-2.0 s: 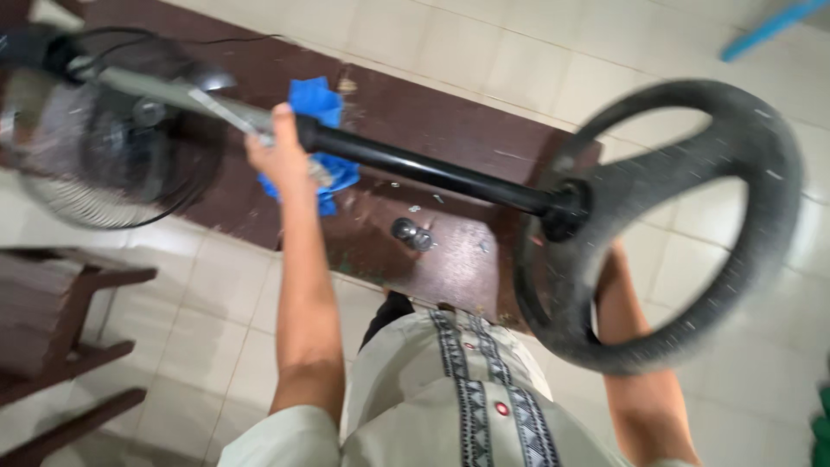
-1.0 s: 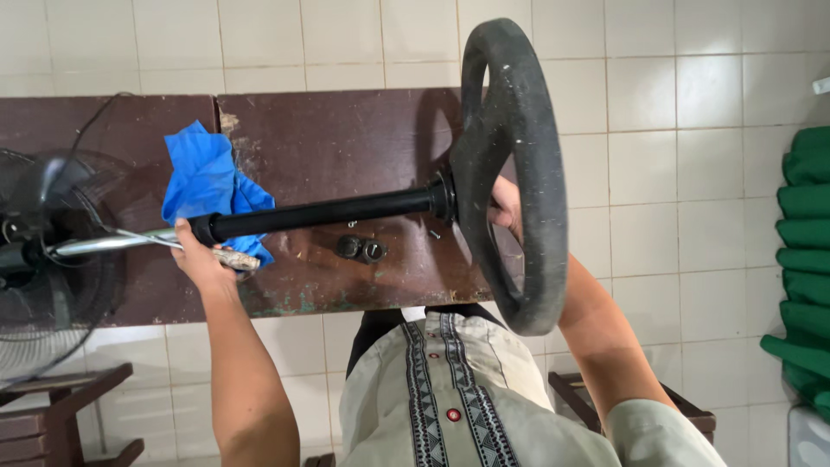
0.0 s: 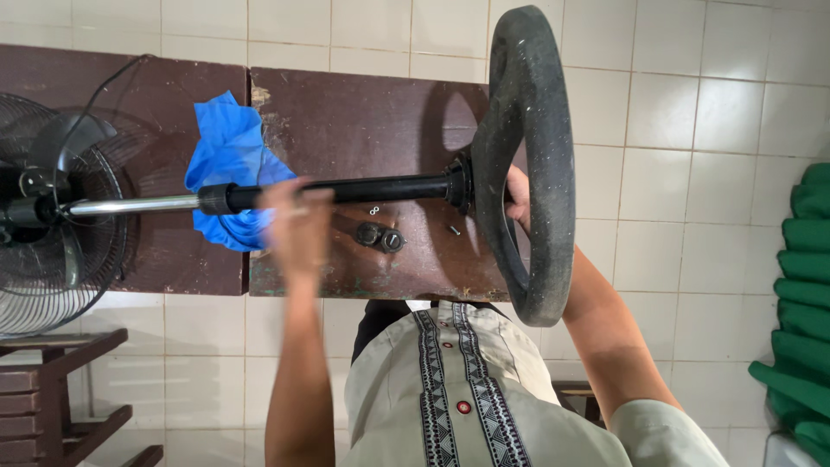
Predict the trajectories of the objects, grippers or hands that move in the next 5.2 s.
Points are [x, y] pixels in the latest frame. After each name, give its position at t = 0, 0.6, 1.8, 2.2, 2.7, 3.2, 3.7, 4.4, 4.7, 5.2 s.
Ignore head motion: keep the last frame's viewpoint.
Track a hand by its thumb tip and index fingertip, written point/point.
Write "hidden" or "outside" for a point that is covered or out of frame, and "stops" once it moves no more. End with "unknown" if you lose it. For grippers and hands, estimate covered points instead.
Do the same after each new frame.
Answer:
screwdriver with clear handle: [298, 213] [438, 186] [440, 154] [443, 155] [428, 155] [422, 160] [420, 170] [425, 169] [427, 170] [432, 174]
left hand: [323, 198]/[303, 189] [450, 201]/[433, 154] [459, 169]/[458, 166] [460, 167]/[462, 163] [452, 169]/[450, 162] [445, 171]/[441, 169] [446, 174]/[436, 179] [445, 179]/[443, 175] stops
right hand: [489, 159]/[478, 163] [495, 162]/[483, 171] [497, 165]/[486, 174] [492, 162]/[481, 168] [478, 161]/[463, 163] [472, 166]/[468, 158] [470, 172]/[466, 159] [472, 177]/[465, 167] [475, 179]/[472, 159] [478, 174]/[466, 170]

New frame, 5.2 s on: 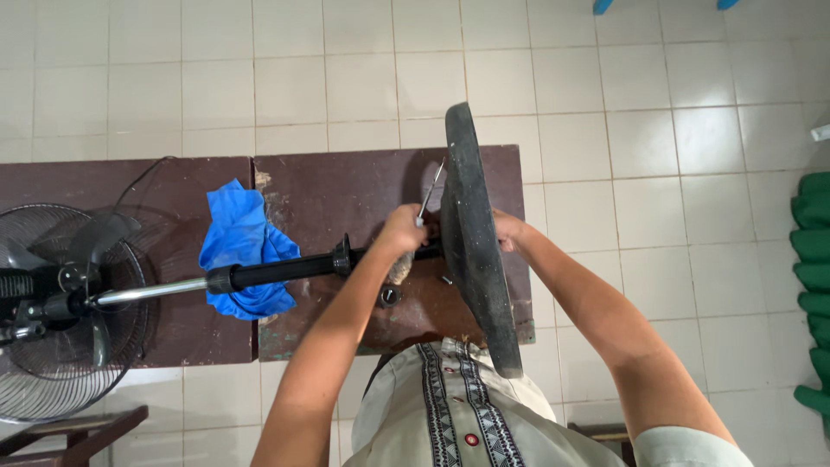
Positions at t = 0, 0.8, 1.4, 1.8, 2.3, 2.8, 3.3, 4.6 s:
screwdriver with clear handle: [419, 222] [420, 226] [419, 222] [430, 226] [428, 222] [428, 218] [429, 215] [380, 221]
left hand: [428, 230]/[429, 225] [433, 231]/[430, 225] [437, 227]/[433, 223] [440, 230]/[437, 220] [445, 228]/[440, 221] [446, 224]/[440, 221] [445, 223]/[437, 218] [380, 229]/[394, 216]
right hand: [459, 219]/[449, 215] [466, 222]/[458, 220] [475, 223]/[467, 215] [470, 220]/[464, 207] [467, 221]/[464, 207] [461, 223]/[460, 211] [460, 222]/[460, 214] [465, 215]/[463, 197]

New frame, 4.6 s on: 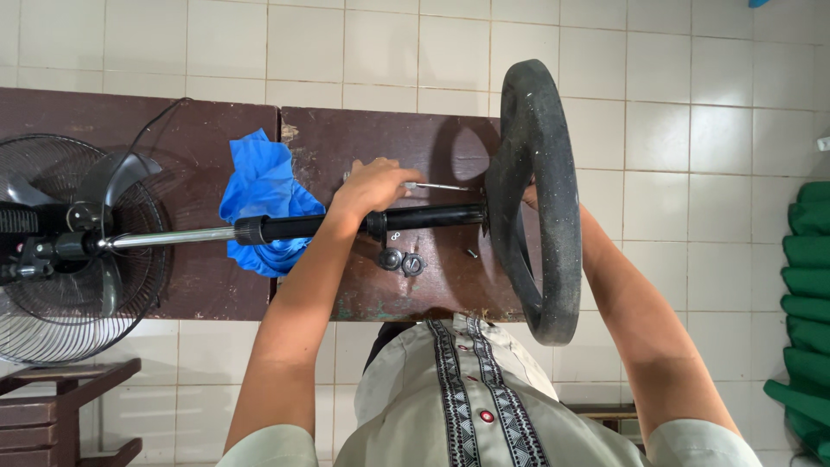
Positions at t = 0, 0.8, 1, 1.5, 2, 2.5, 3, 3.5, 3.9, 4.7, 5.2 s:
black pedestal fan with round base: [305, 227] [321, 222] [300, 225] [308, 226] [300, 230] [308, 232] [309, 229] [303, 241] [292, 232] [292, 222] [298, 218]
screwdriver with clear handle: [407, 184] [317, 197] [390, 190] [404, 200] [393, 201] [393, 194] [399, 196] [405, 198] [408, 191] stops
left hand: [407, 192]/[421, 180] [324, 218]/[331, 187] [390, 188]/[391, 180] [403, 201]/[406, 192] [391, 207]/[400, 188] [392, 198]/[397, 187] [399, 203]/[400, 186] [405, 203]/[403, 190] [402, 193]/[404, 184] [395, 196]/[399, 181] [393, 193]/[397, 182]
right hand: [500, 185]/[499, 166] [501, 187]/[500, 161] [501, 183]/[498, 157] [504, 185]/[495, 165] [487, 199]/[496, 182] [485, 190]/[481, 190] [552, 280]/[614, 181] [531, 237]/[588, 165] [531, 226]/[589, 162] [474, 207]/[517, 193] [479, 203]/[511, 192]

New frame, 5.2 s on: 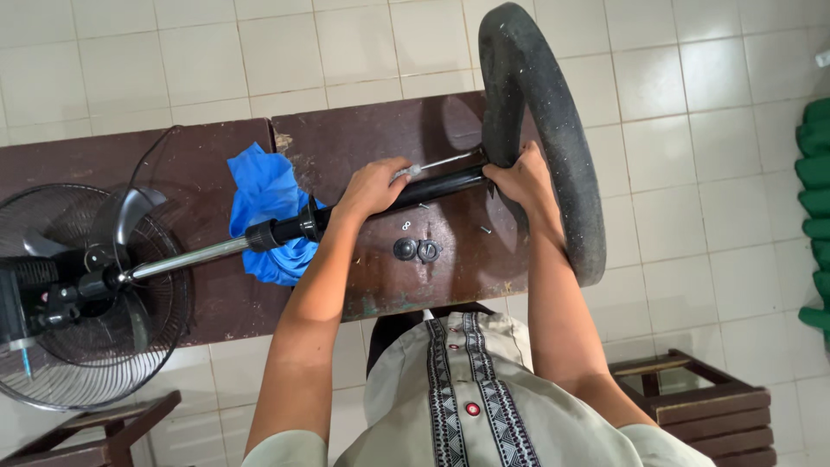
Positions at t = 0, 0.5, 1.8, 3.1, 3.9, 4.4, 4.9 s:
left hand: [405, 179]/[406, 168] [410, 176]/[410, 167] [415, 182]/[407, 173] [399, 165]/[409, 158] [407, 190]/[410, 175] [401, 178]/[403, 191] [402, 184]/[397, 177]

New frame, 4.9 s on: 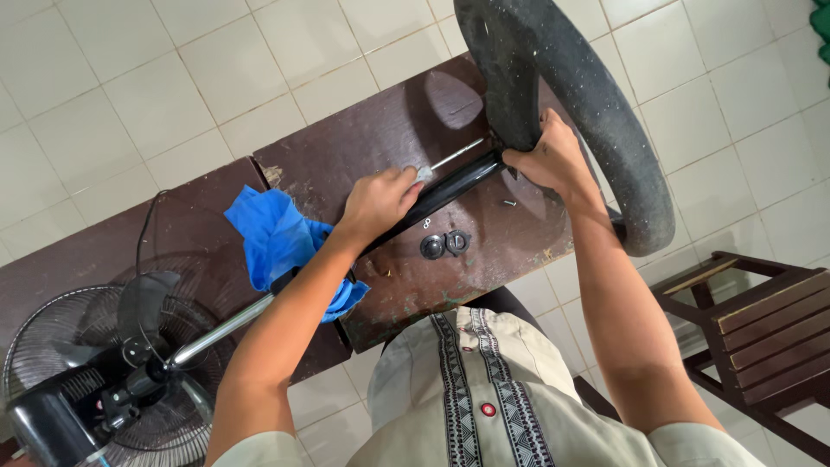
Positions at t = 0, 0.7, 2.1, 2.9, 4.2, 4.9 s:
black pedestal fan with round base: [340, 257] [338, 261] [341, 261] [320, 262] [299, 264] [301, 262]
screwdriver with clear handle: [423, 174] [426, 172] [425, 177] [408, 184] [382, 180] [382, 177]
left hand: [419, 185]/[412, 178] [419, 179]/[425, 190] [427, 189]/[412, 177] [407, 195]/[399, 187] [379, 191]/[368, 184] [385, 190]/[376, 181]
right hand: [510, 155]/[533, 128] [505, 159]/[532, 135] [514, 159]/[536, 129] [475, 137]/[496, 128] [449, 133]/[471, 127] [451, 127]/[475, 126]

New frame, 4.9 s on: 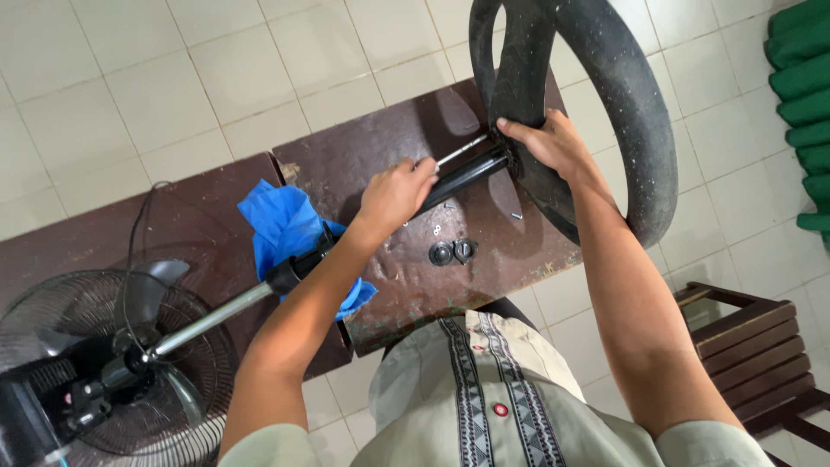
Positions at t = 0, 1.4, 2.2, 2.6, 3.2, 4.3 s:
left hand: [430, 181]/[423, 172] [433, 175]/[417, 164] [435, 175]/[420, 174] [429, 173]/[426, 164] [430, 175]/[420, 170] [426, 163]/[418, 175]

